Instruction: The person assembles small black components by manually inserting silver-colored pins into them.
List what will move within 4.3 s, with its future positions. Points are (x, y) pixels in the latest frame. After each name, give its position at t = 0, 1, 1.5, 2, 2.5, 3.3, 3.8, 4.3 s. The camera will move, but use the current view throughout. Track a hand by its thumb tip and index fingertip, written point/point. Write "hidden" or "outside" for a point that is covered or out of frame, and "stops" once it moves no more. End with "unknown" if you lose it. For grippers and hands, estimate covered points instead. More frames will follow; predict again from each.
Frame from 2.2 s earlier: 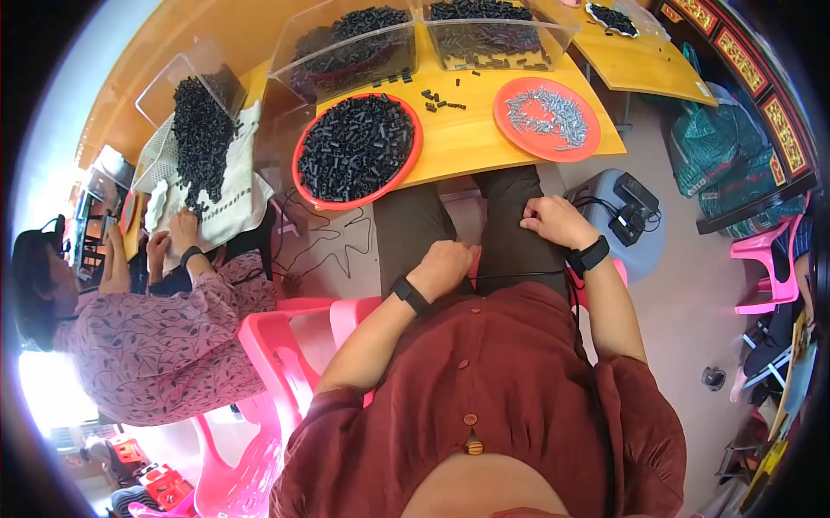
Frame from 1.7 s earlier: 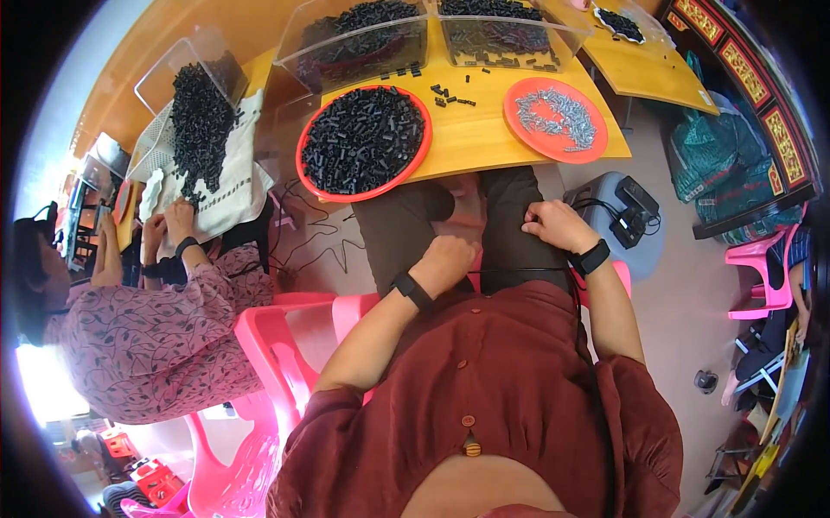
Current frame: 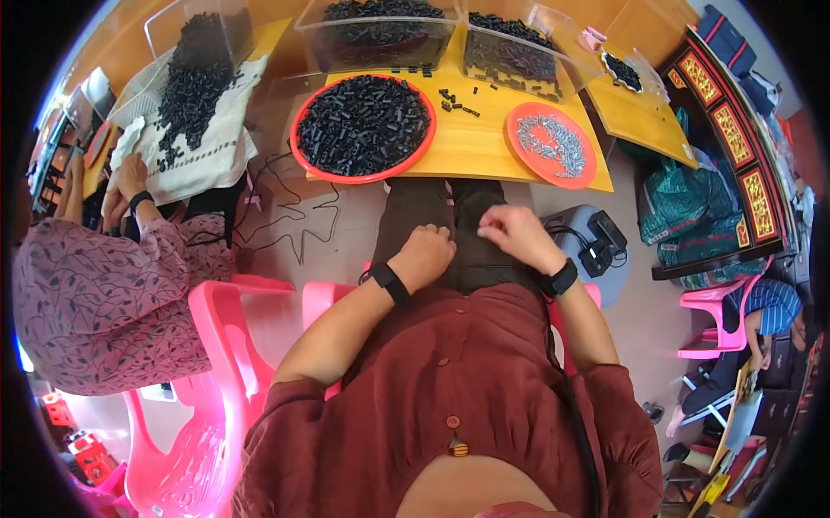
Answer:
small black plastic housing: (475, 114) (452, 168) (441, 195) (443, 196) (449, 183) (464, 186) stops
small silver pin: hidden hidden hidden hidden (550, 122) (469, 176) hidden hidden
left hand: (444, 256)/(443, 247) (446, 186)/(451, 181) (434, 187)/(445, 186) (438, 187)/(449, 185) (440, 183)/(449, 168) (457, 192)/(461, 182) (461, 196)/(455, 178) (456, 192)/(456, 177)
right hand: (485, 230)/(490, 223) (453, 148)/(459, 144) (516, 155)/(519, 150) (551, 138)/(552, 135) (549, 128)/(553, 127) (480, 188)/(470, 172) (479, 195)/(474, 183) (474, 190)/(476, 187)

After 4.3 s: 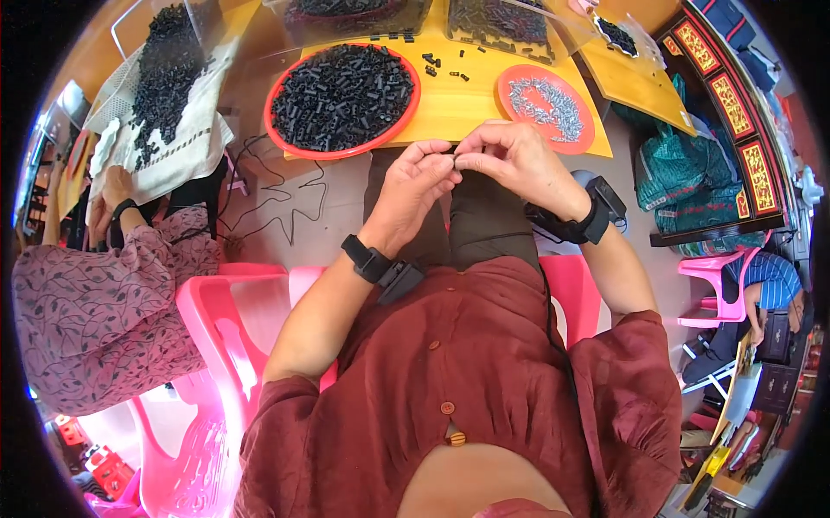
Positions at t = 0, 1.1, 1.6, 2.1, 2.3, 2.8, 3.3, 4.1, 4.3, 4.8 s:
small black plastic housing: (453, 158) (431, 137) (443, 152) (447, 156) (447, 158) (446, 162) (450, 166) (458, 174) stops
small black plastic insert: (454, 74) (442, 66) (450, 153) (452, 157) (453, 159) hidden hidden hidden hidden hidden
left hand: (446, 162)/(446, 146) (418, 141)/(430, 127) (431, 153)/(440, 139) (436, 154)/(442, 143) (437, 154)/(445, 147) (437, 154)/(445, 147) (438, 154)/(452, 154) (450, 163)/(460, 184) (451, 163)/(461, 182) (435, 149)/(459, 171)
right hand: (466, 159)/(468, 155) (448, 69)/(451, 68) (463, 161)/(458, 145) (460, 166)/(467, 140) (460, 166)/(473, 143) (454, 170)/(469, 149) (448, 184)/(454, 154) (454, 192)/(477, 173) (456, 190)/(481, 173) (460, 186)/(484, 167)

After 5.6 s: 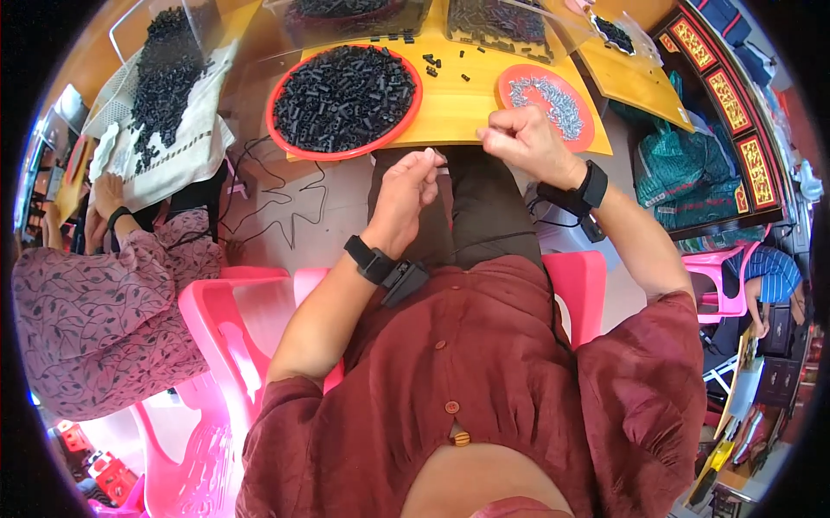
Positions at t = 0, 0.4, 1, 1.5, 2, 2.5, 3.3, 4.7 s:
small black plastic housing: (432, 71) (432, 71) (430, 72) (435, 113) (442, 167) (443, 168) (443, 157) (462, 167)
small silver pin: hidden hidden hidden hidden hidden (550, 109) (480, 138) (461, 162)
left hand: (428, 153)/(438, 164) (434, 158)/(442, 172) (433, 160)/(439, 163) (423, 154)/(434, 152) (425, 157)/(433, 159) (429, 158)/(436, 162) (429, 156)/(436, 151) (450, 167)/(453, 149)
right hand: (482, 133)/(513, 143) outside (435, 77)/(441, 78) (443, 167)/(447, 156) (555, 118)/(556, 113) (554, 109)/(555, 111) (488, 135)/(481, 136) (472, 159)/(463, 153)

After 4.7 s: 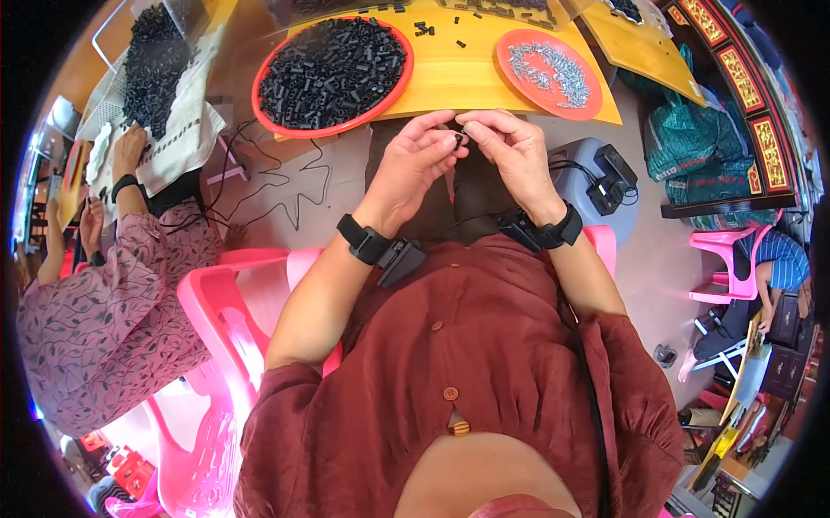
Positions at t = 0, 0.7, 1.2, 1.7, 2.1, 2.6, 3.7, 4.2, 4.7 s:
small black plastic housing: (460, 137) (450, 127) (426, 110) (428, 110) (441, 123) (442, 124) (443, 124) (442, 128) (448, 124)
small black plastic insert: (460, 44) (460, 44) (460, 44) (451, 54) (447, 127) (446, 128) (446, 128) hidden hidden
left hand: (449, 138)/(452, 118) (442, 130)/(446, 114) (413, 112)/(415, 103) (412, 111)/(416, 101) (425, 123)/(431, 110) (431, 124)/(431, 111) (433, 123)/(436, 111) (435, 122)/(438, 109) (443, 126)/(456, 139)
right hand: (473, 129)/(463, 122) (465, 130)/(459, 119) (461, 47)/(467, 47) (452, 59)/(459, 59) (454, 136)/(458, 131) (452, 138)/(458, 104) (454, 139)/(464, 103) (453, 145)/(448, 115) (459, 148)/(460, 119)

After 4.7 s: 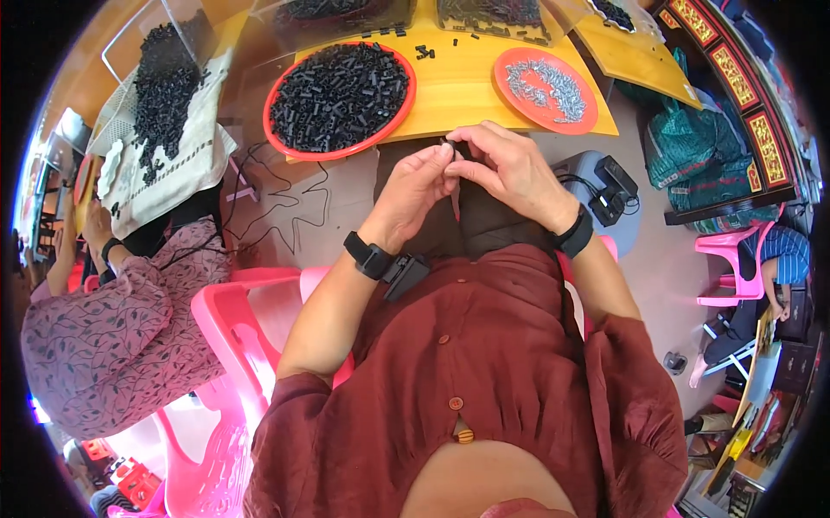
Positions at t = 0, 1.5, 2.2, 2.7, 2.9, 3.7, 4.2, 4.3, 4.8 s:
small black plastic housing: (432, 53) (432, 53) (444, 55) (449, 152) (459, 164) (451, 164) (427, 188) hidden hidden
tangled bunch of silver pins: hidden hidden hidden hidden hidden hidden (532, 82) (509, 104) (461, 151)
left hand: (445, 147)/(458, 159) (433, 139)/(454, 154) (431, 142)/(451, 155) (437, 155)/(440, 154) (450, 162)/(454, 164) (441, 157)/(452, 157) (438, 153)/(453, 159) (445, 154)/(461, 156) (456, 155)/(460, 147)
right hand: (461, 167)/(460, 140) (499, 17)/(502, 21) (441, 63)/(449, 56) (448, 161)/(449, 150) (473, 166)/(471, 157) (549, 90)/(553, 90) (533, 83)/(533, 89) (514, 100)/(507, 101) (467, 145)/(455, 130)

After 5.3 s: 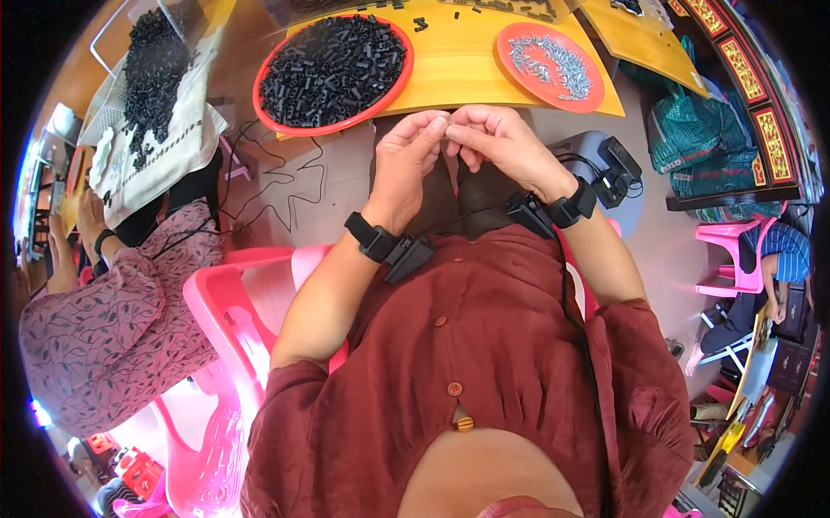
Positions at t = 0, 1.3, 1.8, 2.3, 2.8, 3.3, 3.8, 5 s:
tangled bunch of silver pins: (447, 123) (433, 120) (437, 117) (434, 120) (436, 124) (437, 121) (444, 125) (569, 61)
left hand: (439, 123)/(446, 118) (426, 117)/(429, 129) (429, 118)/(431, 126) (425, 118)/(426, 131) (424, 116)/(433, 130) (426, 116)/(430, 133) (436, 125)/(431, 135) (563, 53)/(560, 65)
right hand: (453, 128)/(450, 144) (451, 131)/(448, 123) (446, 121)/(455, 121) (447, 125)/(447, 120) (450, 123)/(447, 125) (447, 122)/(444, 130) (452, 126)/(453, 146) (583, 71)/(580, 75)

